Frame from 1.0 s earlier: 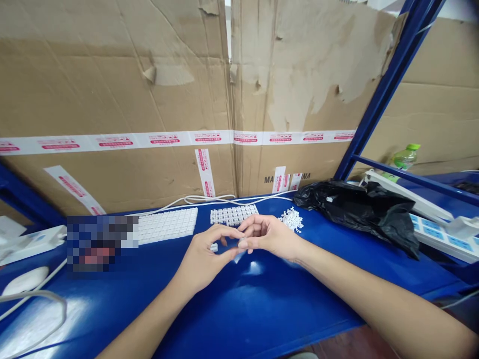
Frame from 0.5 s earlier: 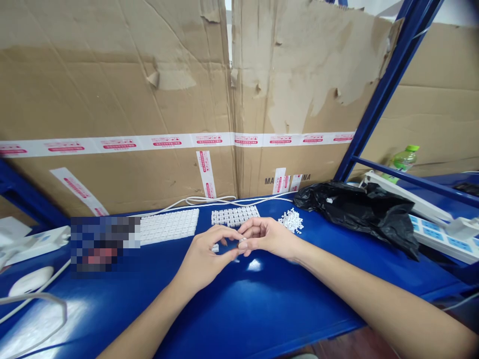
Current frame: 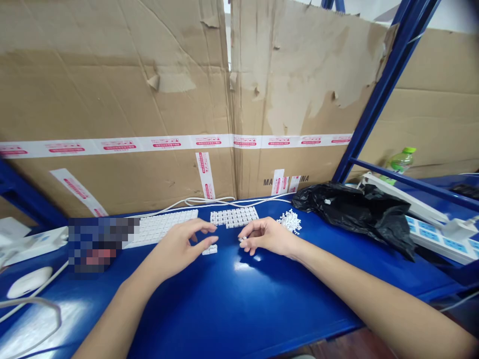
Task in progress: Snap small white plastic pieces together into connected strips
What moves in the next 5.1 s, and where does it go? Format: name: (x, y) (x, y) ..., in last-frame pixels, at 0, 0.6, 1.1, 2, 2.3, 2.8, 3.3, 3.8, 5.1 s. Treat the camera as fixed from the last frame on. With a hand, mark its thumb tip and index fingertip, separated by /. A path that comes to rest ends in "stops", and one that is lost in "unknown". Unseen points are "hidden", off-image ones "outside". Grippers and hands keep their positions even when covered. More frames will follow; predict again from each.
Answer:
short white plastic strip: (210, 249) (225, 251) (228, 250) stops
small white plastic block: (243, 240) (240, 247) stops
small white plastic block: hidden hidden hidden (226, 230) (226, 234) (218, 234) (227, 237) (237, 240) (239, 245)
tiny white plastic insert: hidden hidden hidden hidden hidden hidden (247, 227) (241, 234) (239, 240)
left hand: (218, 238)/(218, 234) (229, 253)/(234, 245) (228, 250)/(232, 240) (216, 233)/(228, 228) (219, 238)/(231, 235) (220, 235)/(227, 231) (233, 237)/(231, 232) (241, 248)/(236, 235) (239, 252)/(235, 231)
right hand: (239, 246)/(240, 240) (239, 255)/(233, 244) (236, 256)/(233, 245) (275, 218)/(276, 218) (278, 218)/(273, 221) (274, 209)/(265, 206) (249, 232)/(247, 227) (244, 235)/(243, 225) (243, 242)/(242, 235)

